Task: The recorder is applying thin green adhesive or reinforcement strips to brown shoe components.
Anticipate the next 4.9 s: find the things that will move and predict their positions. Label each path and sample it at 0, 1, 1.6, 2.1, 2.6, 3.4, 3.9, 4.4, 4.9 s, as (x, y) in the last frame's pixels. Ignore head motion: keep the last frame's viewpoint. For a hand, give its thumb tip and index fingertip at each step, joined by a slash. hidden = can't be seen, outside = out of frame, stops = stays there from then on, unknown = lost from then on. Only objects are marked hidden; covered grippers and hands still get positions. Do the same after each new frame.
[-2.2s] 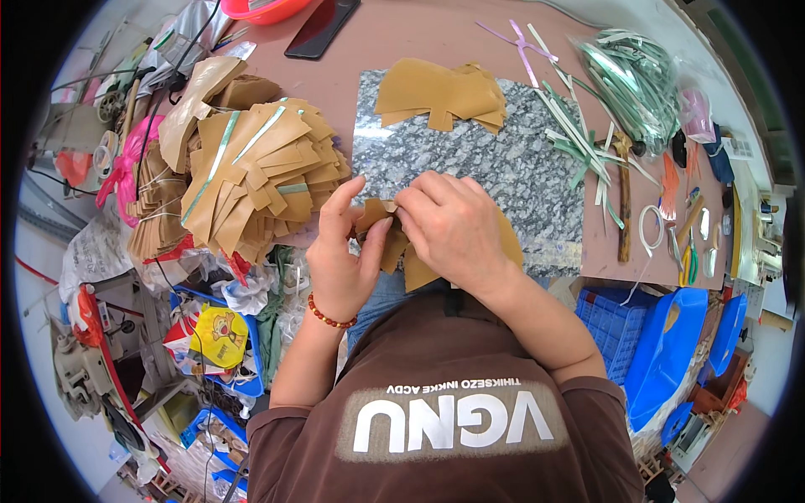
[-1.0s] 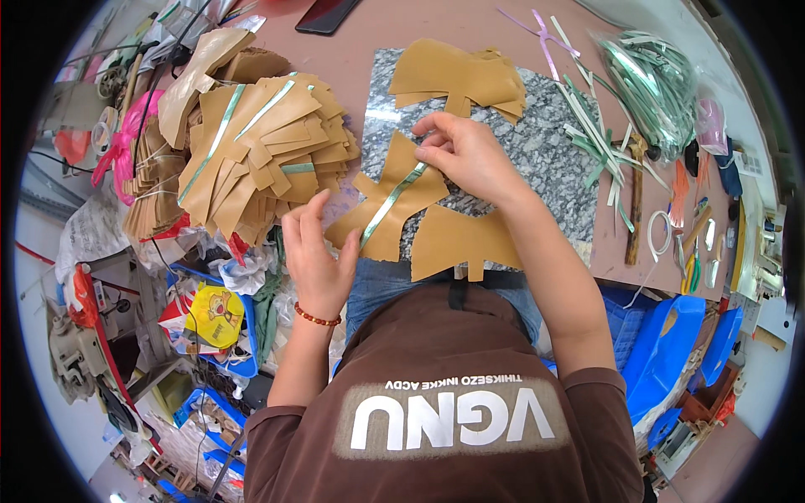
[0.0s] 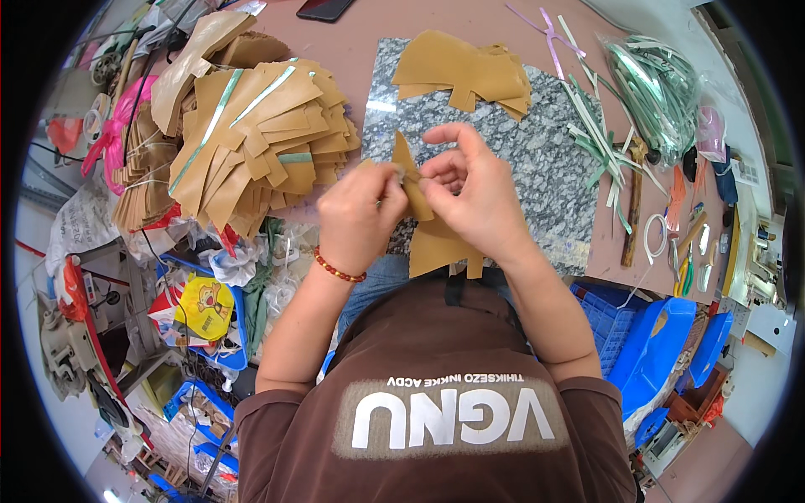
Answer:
brown bow-shaped shoe piece: (402, 179) (398, 182) (409, 175) (414, 172) (423, 172) (422, 173) (421, 169) (470, 173) (462, 170)
thin green adhesive strip: (405, 177) (398, 186) (418, 170) (424, 171) (429, 179) (436, 166) (393, 193) (467, 169) (463, 171)
left hand: (387, 175)/(389, 165) (392, 212)/(391, 194) (393, 206)/(412, 180) (402, 188)/(412, 164) (409, 187)/(426, 144) (415, 185)/(428, 164) (437, 126)/(440, 110) (420, 174)/(409, 143) (431, 231)/(433, 154)
right hand: (427, 182)/(430, 143) (427, 186)/(422, 151) (466, 172)/(462, 129) (439, 144)/(456, 136) (448, 187)/(461, 169) (475, 152)/(483, 128) (453, 188)/(477, 148) (520, 177)/(520, 161) (482, 247)/(509, 179)

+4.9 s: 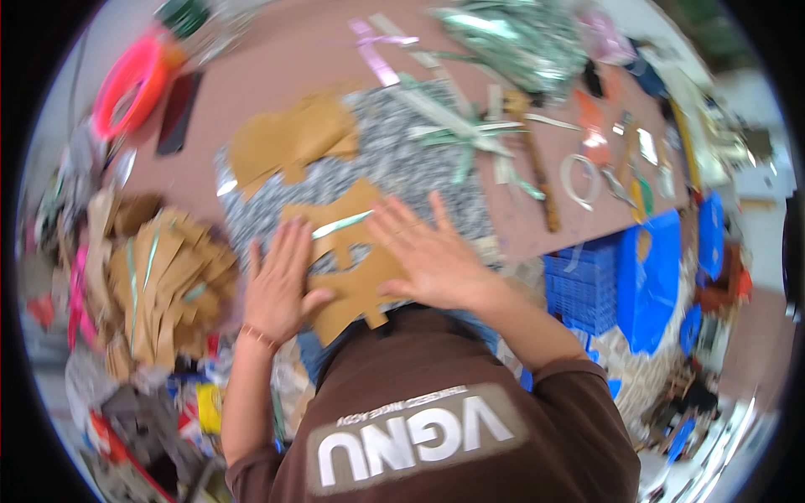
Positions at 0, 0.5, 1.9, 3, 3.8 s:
brown bow-shaped shoe piece: (337, 225) (324, 236) hidden hidden hidden
thin green adhesive strip: (338, 225) (324, 234) hidden hidden hidden
orange slotted template: (591, 128) (591, 128) (340, 226) stops
left hand: (332, 295)/(302, 227) (234, 289)/(224, 259) (309, 283)/(260, 241) (292, 277)/(266, 246) (297, 279)/(272, 249)
right hand: (380, 290)/(376, 216) (585, 141)/(599, 144) (360, 200)/(348, 189) stops

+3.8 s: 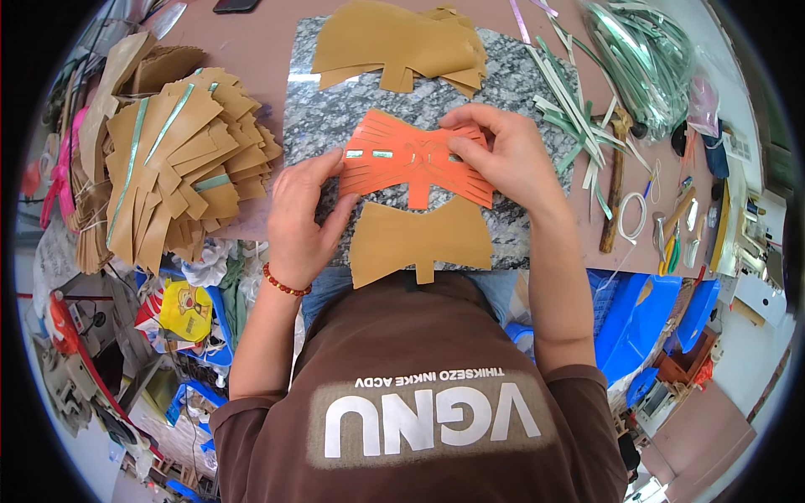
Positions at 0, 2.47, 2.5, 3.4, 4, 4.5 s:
brown bow-shaped shoe piece: hidden hidden hidden (418, 151) (351, 229) (344, 212)
thin green adhesive strip: hidden hidden hidden (418, 145) (358, 237) (337, 226)
orange slotted template: (419, 158) (421, 158) (420, 158) (660, 161) (654, 178) (654, 178)
left hand: (348, 197)/(339, 153) (354, 196)/(353, 179) (354, 197)/(351, 179) (372, 162)/(359, 156) (355, 180)/(372, 184) (355, 158)/(355, 173)
right hand: (456, 144)/(450, 126) (469, 142)/(483, 126) (470, 141)/(483, 126) (644, 175)/(654, 173) (383, 212)/(382, 193) (380, 250)/(389, 243)

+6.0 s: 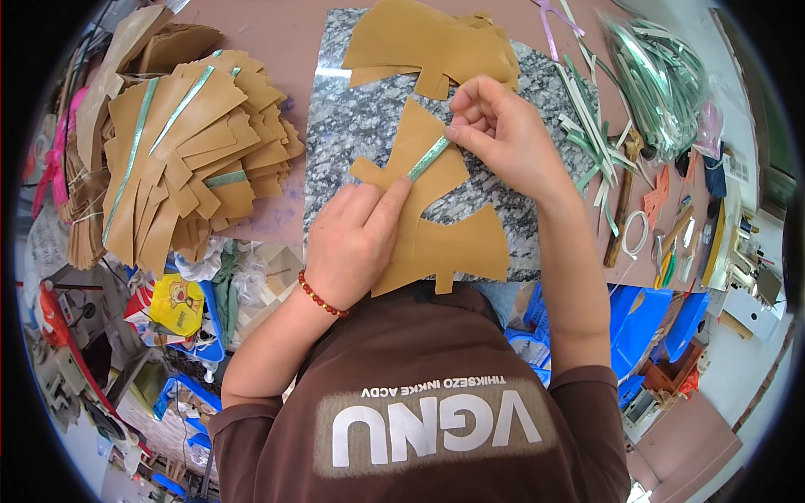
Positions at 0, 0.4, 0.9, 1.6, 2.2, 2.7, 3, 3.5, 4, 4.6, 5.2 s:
brown bow-shaped shoe piece: (405, 180) (406, 185) (406, 184) (410, 177) (402, 192) (163, 150) (170, 142) (156, 158) stops
thin green adhesive strip: (419, 167) (419, 173) (418, 175) (432, 157) (396, 197) (161, 148) (167, 142) (152, 160) stops
brown bow-shaped shoe piece: (443, 249) (443, 249) (443, 249) (443, 249) (432, 251) (442, 252) (443, 257) (460, 255) (449, 242) (468, 262) (468, 262)
thin green adhesive strip: hidden hidden hidden hidden hidden hidden hidden hidden (575, 87) (611, 83) (502, 208)
left hand: (385, 214)/(404, 182) (385, 223)/(406, 194) (387, 228)/(407, 196) (393, 217)/(417, 184) (428, 146)/(419, 126) (131, 191)/(86, 196) (175, 161)/(104, 113) (318, 235)/(299, 166) (438, 278)/(465, 244) (493, 223)/(506, 193) (491, 212)/(496, 201)
right hand: (447, 129)/(455, 113) (458, 142)/(462, 119) (457, 143)/(463, 120) (482, 133)/(486, 110) (465, 239)/(475, 224) (478, 220)/(486, 219) (476, 215)/(483, 210) (596, 152)/(596, 149) (568, 95)/(576, 98) (617, 101)/(621, 101) (519, 224)/(526, 214)

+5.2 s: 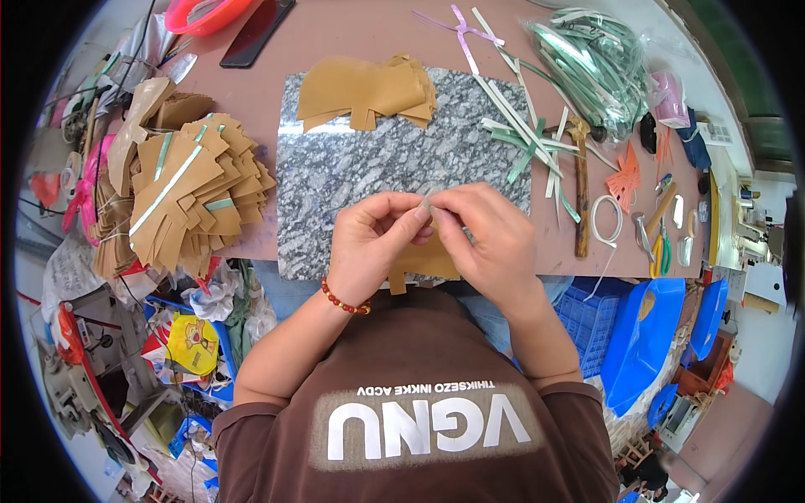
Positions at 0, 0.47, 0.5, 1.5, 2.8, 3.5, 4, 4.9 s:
thin green adhesive strip: (426, 204) (417, 228) (415, 229) (412, 231) (398, 258) (405, 253) (412, 253) (416, 247)
left hand: (421, 211)/(428, 203) (410, 246)/(411, 235) (409, 247)/(410, 237) (399, 246)/(402, 236) (393, 223)/(401, 222) (392, 222)/(397, 230) stops
right hand: (440, 213)/(439, 202) (431, 253)/(436, 244) (429, 255)/(436, 248) (417, 236)/(425, 230) (403, 265)/(420, 257) (406, 252)/(407, 246) (412, 233)/(417, 227) (411, 234)/(419, 226)

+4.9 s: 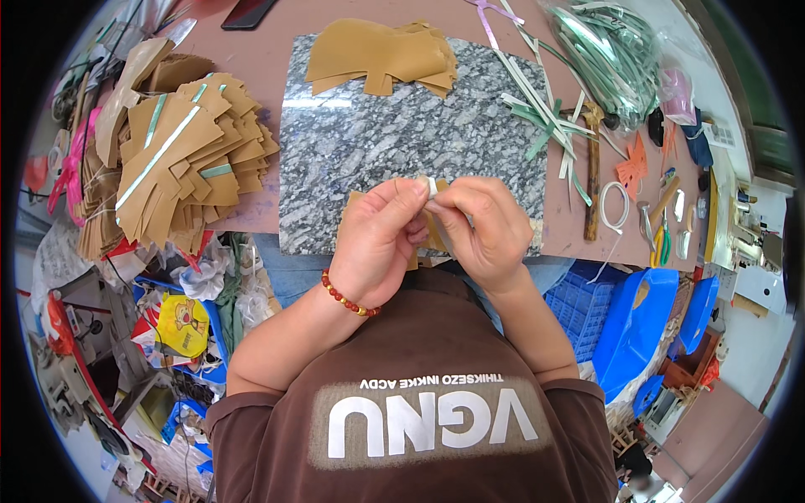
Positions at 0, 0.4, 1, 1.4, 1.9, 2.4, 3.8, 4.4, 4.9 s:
thin green adhesive strip: (436, 220) (434, 232) (409, 196) (405, 185) (419, 175) (407, 182) (457, 228) (355, 104) (488, 236)
left hand: (415, 186)/(422, 200) (397, 180)/(407, 177) (397, 201)/(403, 193) (385, 183)/(400, 180) (394, 195)/(405, 189) (391, 180)/(406, 180) (386, 179)/(393, 184) (326, 193)/(332, 182) (405, 304)/(414, 295)
right hand: (430, 206)/(441, 197) (431, 212)/(433, 202) (414, 205)/(414, 197) (411, 206)/(416, 200) (416, 193)/(420, 185) (417, 198)/(425, 190) (458, 213)/(464, 213) (541, 327)/(542, 305) (489, 235)/(472, 245)

